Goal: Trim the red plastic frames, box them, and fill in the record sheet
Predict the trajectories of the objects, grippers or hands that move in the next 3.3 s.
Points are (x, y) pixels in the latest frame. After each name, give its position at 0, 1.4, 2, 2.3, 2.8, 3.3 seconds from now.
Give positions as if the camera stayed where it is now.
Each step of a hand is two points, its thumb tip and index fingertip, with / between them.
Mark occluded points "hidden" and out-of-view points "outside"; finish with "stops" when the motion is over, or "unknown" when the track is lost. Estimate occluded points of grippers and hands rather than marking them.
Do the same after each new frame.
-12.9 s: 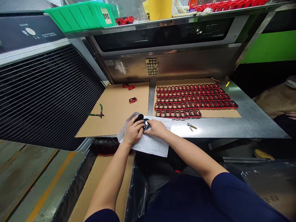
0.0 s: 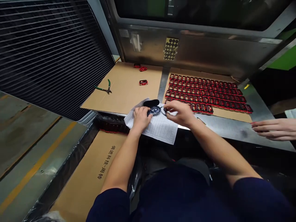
left hand: (151, 114)/(150, 110) (151, 114)/(150, 112) (150, 115)/(150, 110) (150, 115)/(146, 105) (151, 116)/(143, 102) (150, 116)/(143, 103)
right hand: (161, 114)/(160, 109) (157, 118)/(153, 109) (158, 108)/(155, 97) (159, 111)/(154, 101) (157, 116)/(154, 106) (156, 118)/(154, 111)

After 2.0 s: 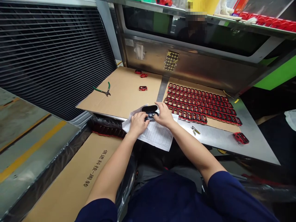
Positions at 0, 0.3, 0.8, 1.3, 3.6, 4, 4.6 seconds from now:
white paper record sheet: (153, 133) (153, 133) (153, 133) (153, 133) (153, 133) (158, 135) (158, 138)
red and black pen: hidden hidden hidden (146, 113) (146, 113) (146, 113) (161, 127)
left hand: (148, 120)/(148, 116) (147, 120)/(144, 111) (148, 121)/(142, 107) (147, 122)/(141, 108) (148, 123)/(146, 117) (156, 127)/(152, 122) (150, 128)/(149, 117)
right hand: (156, 115)/(154, 103) (157, 117)/(153, 107) (155, 122)/(152, 112) (153, 123)/(152, 117) unknown

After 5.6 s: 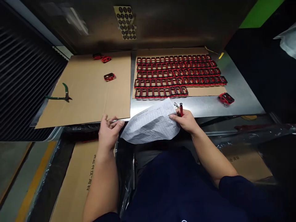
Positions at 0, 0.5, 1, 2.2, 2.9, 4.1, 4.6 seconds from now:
white paper record sheet: (152, 124) (182, 133) (189, 140) (87, 111) (91, 111) stops
red and black pen: (181, 111) (188, 117) hidden (102, 102) (106, 88) (98, 86) (107, 90)
left hand: (125, 121)/(106, 114) (158, 136)/(161, 134) (159, 135)/(159, 129) (70, 107)/(55, 103) (100, 105)/(95, 99) (100, 105)/(87, 98) (96, 109)/(87, 102)
right hand: (170, 117)/(172, 117) (182, 125)/(179, 124) unknown

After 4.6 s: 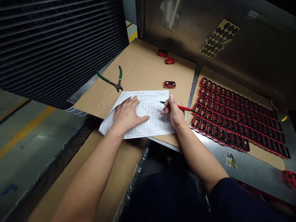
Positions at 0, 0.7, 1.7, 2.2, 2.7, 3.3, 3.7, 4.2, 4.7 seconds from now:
white paper record sheet: (140, 114) (138, 115) (140, 113) (145, 112) (146, 112) (142, 115) (149, 117) stops
red and black pen: (178, 107) (172, 107) (173, 107) hidden hidden (165, 99) (165, 98) (155, 108) (153, 109)
left hand: (148, 116)/(140, 101) (144, 115)/(134, 101) (147, 114)/(135, 100) (143, 115)/(133, 103) (143, 117)/(132, 102) (137, 117)/(127, 102) (138, 116)/(131, 102) stops
right hand: (166, 98)/(165, 101) (161, 107)/(161, 109) (161, 101)/(160, 98) unknown

